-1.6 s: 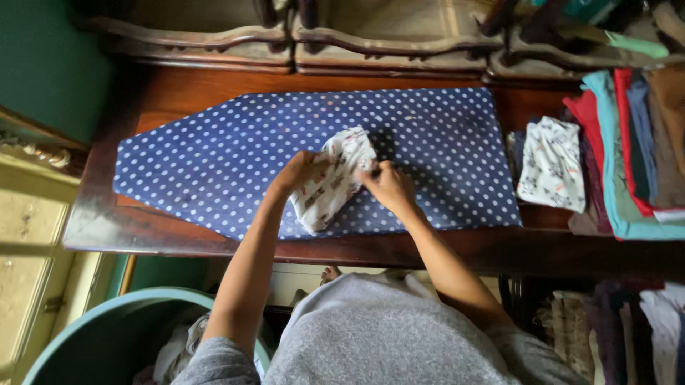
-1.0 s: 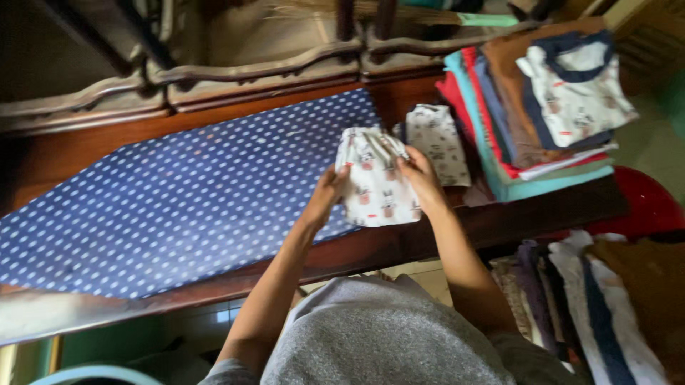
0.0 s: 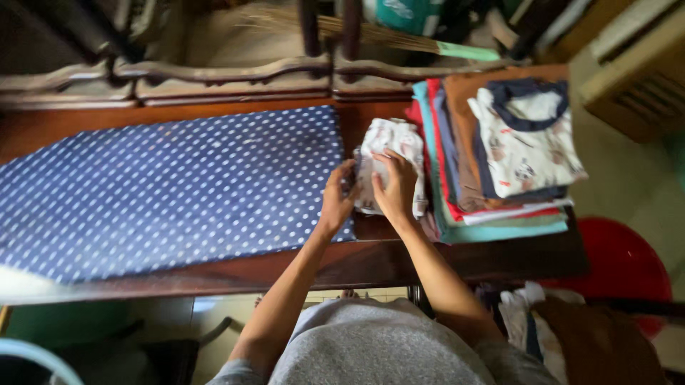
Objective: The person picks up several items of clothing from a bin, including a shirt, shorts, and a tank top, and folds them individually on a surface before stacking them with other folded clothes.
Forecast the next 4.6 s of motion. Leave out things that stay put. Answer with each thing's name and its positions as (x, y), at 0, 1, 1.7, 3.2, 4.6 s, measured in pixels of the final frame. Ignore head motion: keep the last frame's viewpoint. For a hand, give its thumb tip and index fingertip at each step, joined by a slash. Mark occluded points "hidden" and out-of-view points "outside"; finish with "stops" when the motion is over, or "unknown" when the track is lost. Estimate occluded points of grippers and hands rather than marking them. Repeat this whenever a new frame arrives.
white cartoon-print shorts: (391, 160) hidden hidden hidden (376, 177)
light blue striped shorts: hidden outside outside outside (105, 349)
left hand: (359, 185)/(352, 162) outside outside outside (51, 357)/(76, 343)
right hand: (373, 174)/(375, 156) outside outside outside (111, 298)/(101, 301)

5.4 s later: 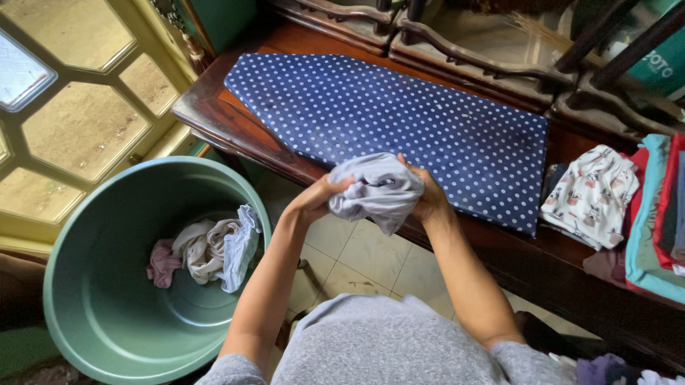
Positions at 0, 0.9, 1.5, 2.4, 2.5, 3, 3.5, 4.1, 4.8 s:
light blue striped shorts: (376, 190) (384, 177) (380, 183) (380, 88) (384, 53) (371, 121) (375, 120) (375, 126) (372, 120)
left hand: (350, 179)/(364, 175) (325, 175)/(336, 171) (375, 162)/(385, 163) (332, 49)/(326, 29) (325, 16)/(326, 1) (328, 138)/(316, 118) (336, 100)/(322, 97) (328, 100)/(324, 101) (343, 125)/(320, 108)
right hand: (399, 155)/(377, 163) (451, 137)/(446, 143) (375, 180)/(371, 166) (473, 68)/(481, 56) (484, 49)/(491, 37) (425, 160)/(430, 155) (420, 94)/(420, 99) (405, 76)/(399, 72) (397, 118)/(420, 115)

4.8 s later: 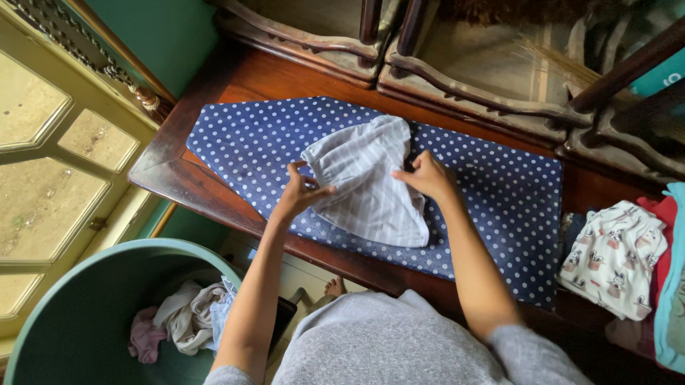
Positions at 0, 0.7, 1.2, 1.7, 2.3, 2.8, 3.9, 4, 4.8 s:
light blue striped shorts: (366, 182) (371, 178) (365, 164) (365, 122) (363, 179) (364, 177) (363, 172) (361, 168) (344, 178)
left hand: (333, 191)/(304, 167) (315, 178)/(310, 170) (315, 159)/(306, 156) (306, 155)/(302, 127) (321, 182)/(304, 168) (316, 190)/(330, 166) (334, 184)/(328, 165) (338, 190)/(320, 162) (301, 184)/(298, 179)
right hand: (394, 175)/(419, 167) (430, 180)/(429, 173) (399, 137)/(402, 134) (429, 154)/(432, 131) (401, 180)/(409, 181) (403, 189)/(397, 166) (401, 140)/(407, 133) (400, 130)/(406, 126) (349, 166)/(354, 143)

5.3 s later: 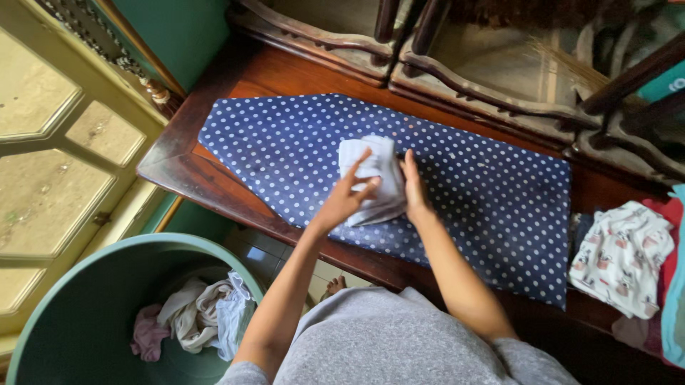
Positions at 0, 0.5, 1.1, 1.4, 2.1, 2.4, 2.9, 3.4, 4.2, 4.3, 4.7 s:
light blue striped shorts: (371, 179) (373, 176) (410, 193) (497, 217) (615, 247) (616, 242) (617, 249) stops
light blue striped T-shirt: (232, 314) (232, 314) (232, 314) (232, 314) (232, 314) (232, 314) (232, 314) (232, 314) (243, 293) (238, 295) (224, 297)
left hand: (377, 182)/(369, 153) (376, 181)/(369, 153) (400, 189)/(395, 177) (489, 214)/(501, 215) (592, 256)/(607, 226) (587, 264)/(610, 245) (522, 258)/(523, 248) (310, 299)/(312, 288) (205, 312)/(208, 302) (207, 311)/(205, 299) (232, 307)/(219, 292)
right hand: (402, 160)/(384, 164) (377, 184)/(388, 160) (435, 202)/(434, 192) (536, 241)/(508, 226) (642, 277)/(675, 261) (614, 273)/(639, 255) (580, 266)/(573, 256) (371, 290)/(365, 280) (242, 274)/(251, 256) (241, 270)/(242, 263) (230, 275)/(208, 274)

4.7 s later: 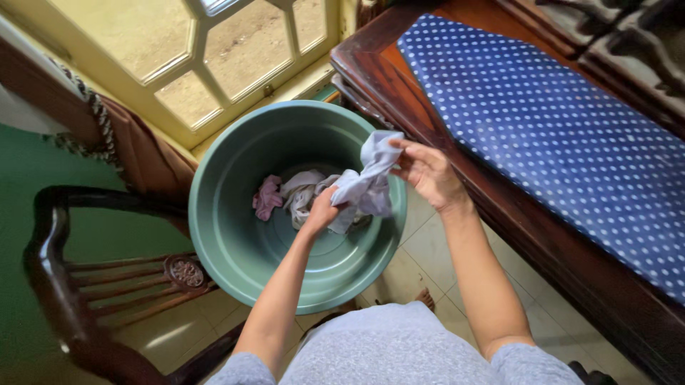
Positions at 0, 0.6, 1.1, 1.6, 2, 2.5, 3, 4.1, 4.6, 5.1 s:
light blue striped T-shirt: (366, 184) (394, 199) (419, 206) (461, 223) (486, 230) (514, 238) (586, 251) (596, 228) (606, 189) (593, 166)
left hand: (350, 206)/(343, 190) (372, 188)/(368, 172) (383, 175)/(388, 176) (435, 204)/(440, 198) (484, 233)/(480, 220) (497, 206)/(505, 201) (558, 219)/(539, 207) (562, 182)/(548, 187) (545, 209)/(542, 179) (575, 151)/(566, 148)
right hand: (412, 149)/(391, 144) (396, 240)/(405, 201) (459, 196)/(450, 185) (523, 188)/(500, 185) (519, 221)/(508, 206) (548, 232)/(532, 215) (617, 224)/(600, 210) (666, 180)/(652, 191) outside (612, 163)/(626, 162)

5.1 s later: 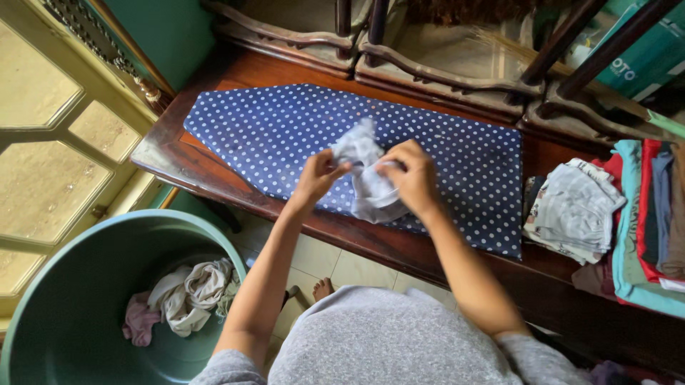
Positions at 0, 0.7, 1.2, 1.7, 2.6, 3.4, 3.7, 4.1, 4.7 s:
light blue striped T-shirt: (369, 173) (366, 180) (376, 154) (414, 130) (374, 138) (363, 152) (363, 156) (364, 160) (357, 144)
left hand: (353, 166)/(352, 164) (356, 141)/(364, 145) (310, 119)/(311, 111) (362, 88)/(360, 71) (326, 162)/(305, 157) (298, 188)/(285, 178) (306, 136)/(290, 122) (304, 105)/(301, 105) (299, 167)/(314, 158)
right hand: (376, 168)/(384, 164) (363, 164)/(355, 160) (426, 130)/(443, 91) (518, 111)/(504, 116) (435, 173)/(454, 176) (433, 204)/(426, 185) (438, 150)/(438, 139) (433, 108)/(435, 116) (415, 197)/(410, 178)

